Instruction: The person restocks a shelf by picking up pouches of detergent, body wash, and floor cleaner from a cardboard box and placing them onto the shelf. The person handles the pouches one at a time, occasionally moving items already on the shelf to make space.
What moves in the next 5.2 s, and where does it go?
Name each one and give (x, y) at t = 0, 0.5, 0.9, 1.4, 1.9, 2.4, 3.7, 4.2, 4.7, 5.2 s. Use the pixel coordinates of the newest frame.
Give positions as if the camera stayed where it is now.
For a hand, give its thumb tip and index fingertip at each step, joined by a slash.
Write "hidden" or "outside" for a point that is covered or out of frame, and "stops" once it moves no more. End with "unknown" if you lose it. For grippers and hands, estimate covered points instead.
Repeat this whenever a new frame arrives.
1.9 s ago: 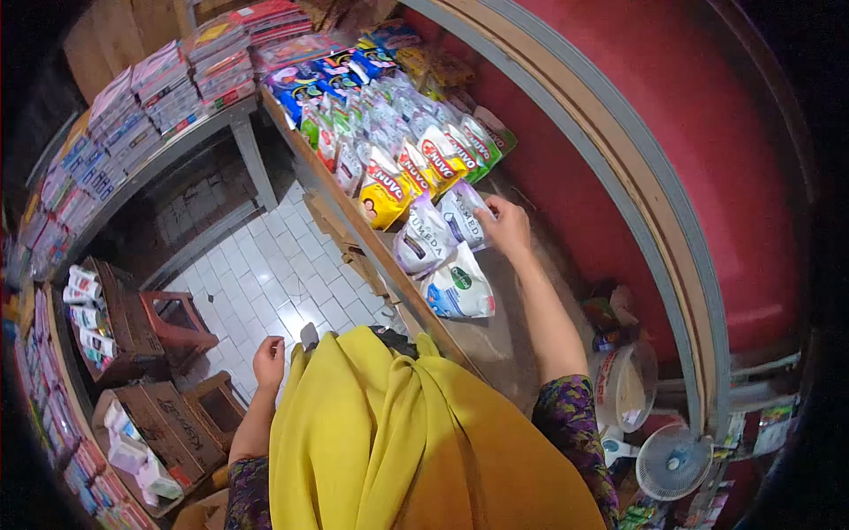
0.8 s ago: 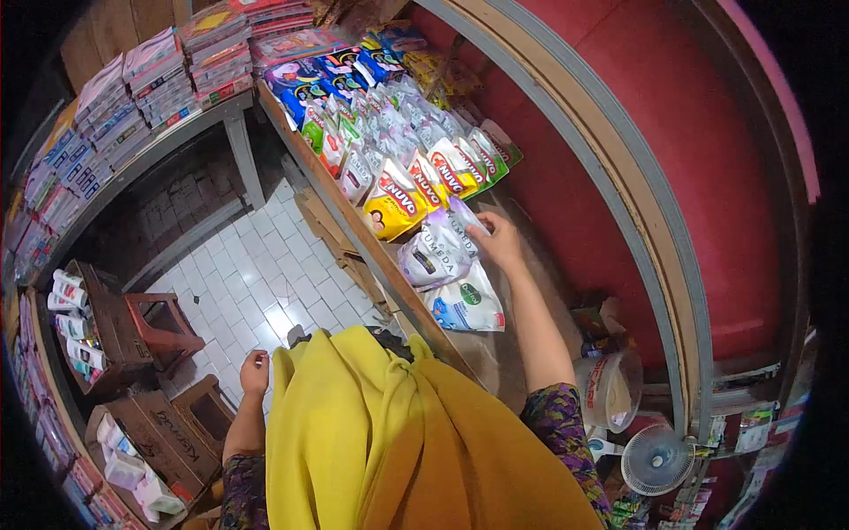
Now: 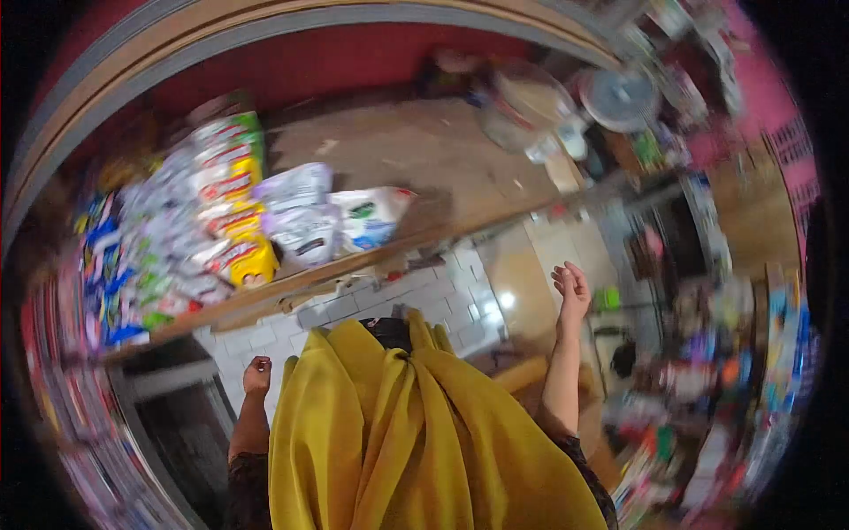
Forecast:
white and purple Yumeda pouch: hidden hidden (506, 462) (506, 462) (506, 462) hidden (490, 455) (492, 457) (488, 456) (503, 459)
left hand: (269, 362)/(267, 360) (379, 341)/(379, 339) (485, 419)/(487, 416) (531, 481)/(528, 478) (503, 475)/(499, 473) (495, 467)/(491, 464) (502, 461)/(497, 459) (496, 460)/(492, 458) (491, 458)/(486, 457) (498, 463)/(495, 462)
right hand: (566, 271)/(566, 264) (533, 457)/(535, 452) (524, 503)/(526, 499) (551, 477)/(548, 473) (517, 460)/(510, 458) (505, 452)/(503, 452) (490, 456)/(495, 451) (494, 455)/(497, 450) (493, 452)/(497, 447) (500, 461)/(500, 458)

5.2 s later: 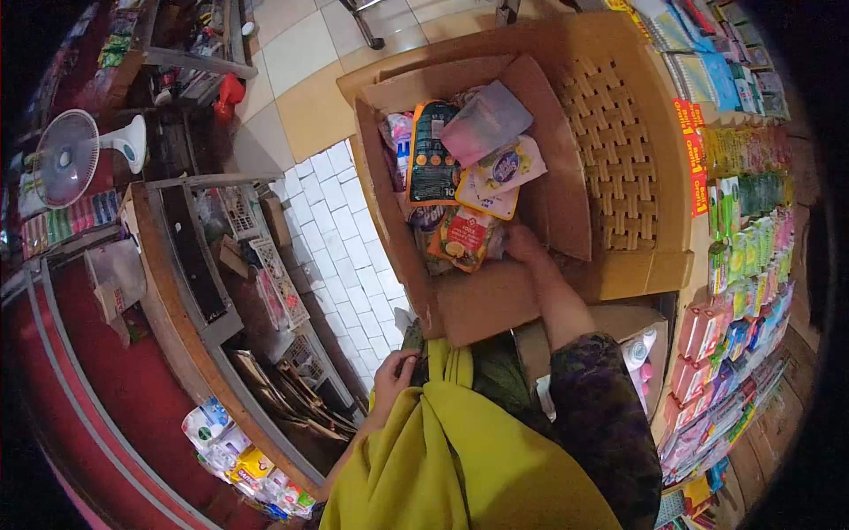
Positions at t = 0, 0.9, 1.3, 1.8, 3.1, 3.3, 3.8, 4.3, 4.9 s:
white and purple Yumeda pouch: (496, 241) (487, 388) outside (271, 415) (318, 414) (313, 415) (273, 448) (233, 489) (213, 476)
small green and orange Wipol pouch: (462, 237) (462, 237) (462, 237) (462, 237) (469, 236) (479, 245) (467, 316) (232, 398) (147, 355)
left hand: (411, 358)/(414, 353) (354, 395)/(357, 385) (303, 435)/(309, 409) (261, 411)/(263, 405) (307, 441)/(307, 440) (303, 438)/(302, 437) (276, 452)/(276, 449) (246, 483)/(245, 481) (232, 478)/(230, 477)
right hand: (503, 241)/(504, 231) (554, 332)/(567, 329) outside (379, 389)/(379, 375) (476, 228)/(489, 213) (486, 238)/(489, 230) (467, 313)/(466, 302) (215, 411)/(210, 411) (136, 368)/(134, 369)

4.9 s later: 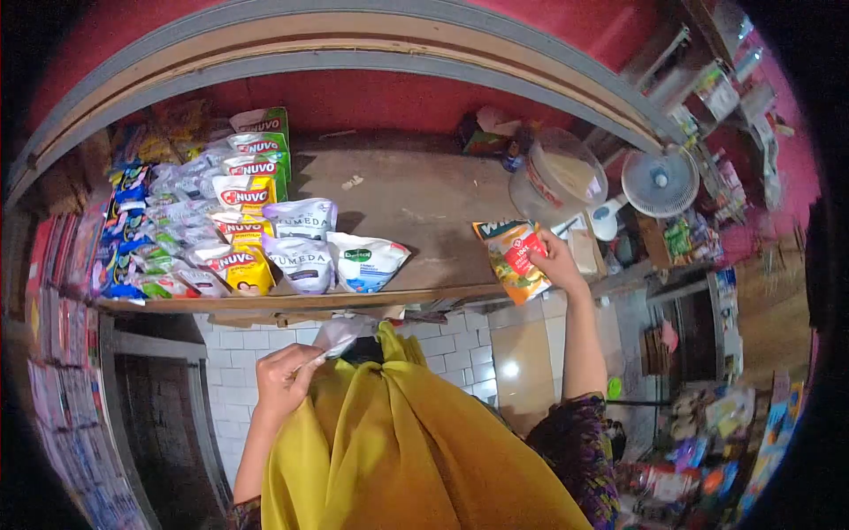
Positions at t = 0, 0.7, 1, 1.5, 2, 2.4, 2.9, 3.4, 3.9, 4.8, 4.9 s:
white and purple Yumeda pouch: (340, 337) (438, 313) (491, 289) (490, 227) (334, 178) (305, 199) (317, 191) stops
small green and orange Wipol pouch: (515, 258) (524, 242) stops
left hand: (319, 360)/(321, 357) (424, 324)/(424, 320) (477, 292)/(473, 288) (369, 328)/(369, 325) (259, 339)/(263, 333) (227, 335)/(234, 331) (268, 321)/(276, 318) (416, 391)/(422, 394) (463, 526)/(462, 526) (548, 453)/(544, 454) (562, 452)/(558, 452)
right hand: (531, 256)/(529, 246) (546, 236)/(550, 215) (506, 295)/(495, 268) (507, 211)/(508, 209) (353, 166)/(356, 166) (320, 187)/(323, 187) (424, 181)/(427, 166) (487, 434)/(486, 426) outside (504, 522)/(502, 518) (500, 517)/(494, 517)

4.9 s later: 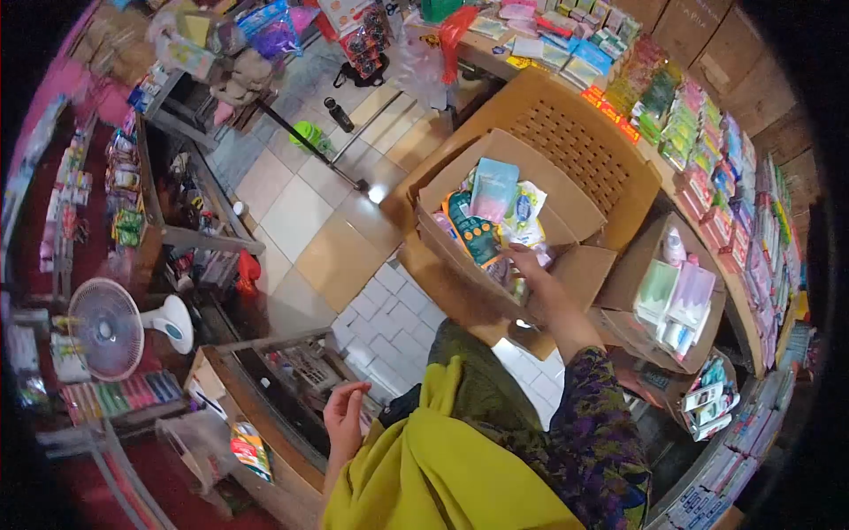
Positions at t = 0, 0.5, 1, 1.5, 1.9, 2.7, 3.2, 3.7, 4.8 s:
large green and orange Wipol pouch: (474, 229) (470, 221) (472, 215) (467, 215) (430, 300) (403, 339) (317, 414) (261, 527) (246, 485)
yellow and white floor cleaner pouch: (525, 233) (525, 233) (525, 233) (525, 233) (525, 233) (535, 205) (447, 201) (221, 439) (214, 425)
left hand: (357, 392)/(362, 386) (359, 305)/(364, 302) (399, 290)/(405, 288) (447, 243)/(447, 212) (399, 299)/(403, 288) (373, 348)/(373, 338) (291, 436)/(289, 435) outside (240, 520)/(238, 516)
right hand: (502, 252)/(507, 246) (474, 251)/(489, 241) (481, 251)/(484, 242) (462, 255)/(457, 246) (519, 211)/(518, 211) (543, 196)/(546, 198) (470, 170)/(477, 166) (195, 423)/(194, 418) (185, 419)/(191, 413)

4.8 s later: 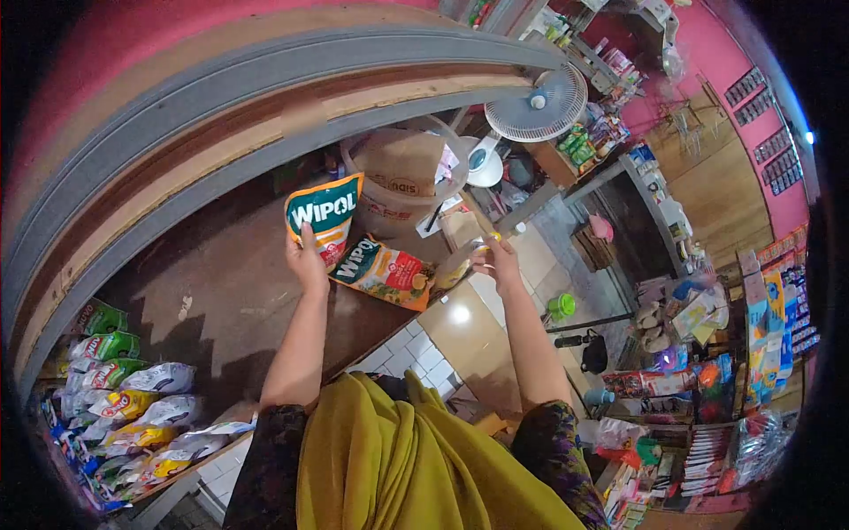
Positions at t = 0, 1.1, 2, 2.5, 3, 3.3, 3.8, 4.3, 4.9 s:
large green and orange Wipol pouch: (322, 221) (285, 185) stops
green Super Pell pouch: (518, 487) (518, 487) (520, 487) (547, 489) (575, 496) (534, 470) (541, 469) (541, 456) (556, 423)
green Super Pell pouch: (483, 495) (483, 495) (483, 495) (483, 495) (483, 495) (483, 495) (482, 491) (497, 504) (618, 462)
left hand: (304, 224)/(304, 216) (500, 352)/(508, 325) (552, 473)/(564, 465) (545, 481)/(557, 474) (566, 484)/(568, 471) (538, 459)/(530, 453) (543, 459)/(532, 450) (535, 450)/(527, 438) (537, 409)/(528, 402)
right hand: (488, 235)/(485, 241) (573, 508)/(572, 500) (512, 498)/(502, 500) (539, 493)/(537, 492) (585, 501)/(579, 502) (563, 513)/(564, 508) (489, 484)/(493, 488) (498, 503)/(498, 503) (615, 469)/(614, 470)

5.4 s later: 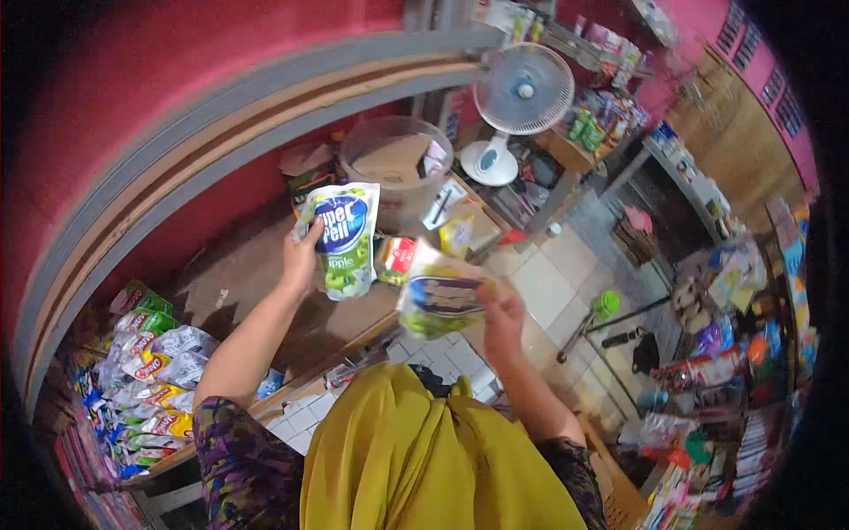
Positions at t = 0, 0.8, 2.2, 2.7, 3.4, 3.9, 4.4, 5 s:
green Super Pell pouch: (342, 237) (346, 225) (403, 270) stops
green Super Pell pouch: (442, 295) (367, 270) hidden hidden hidden hidden (394, 293) (394, 293)
white and purple Yumeda pouch: (542, 499) (542, 499) (542, 499) (545, 499) (572, 507) (575, 481) (553, 464) (521, 455)
white and purple Yumeda pouch: (537, 521) (537, 521) (537, 521) (537, 521) (537, 521) (537, 521) (509, 509) (522, 513)
left hand: (322, 217)/(325, 212) (322, 199)/(324, 201) (596, 467)/(607, 464) (571, 492)/(573, 491) (572, 495)/(569, 491) (581, 478)/(568, 483) (563, 469)/(550, 469) (532, 445)/(529, 450)
right hand: (483, 289)/(483, 285) (378, 258)/(381, 250) (585, 504)/(587, 498) (541, 506)/(539, 509) (573, 515)/(573, 517) (564, 512)/(573, 508) (512, 502)/(515, 499) (525, 525)/(527, 524)

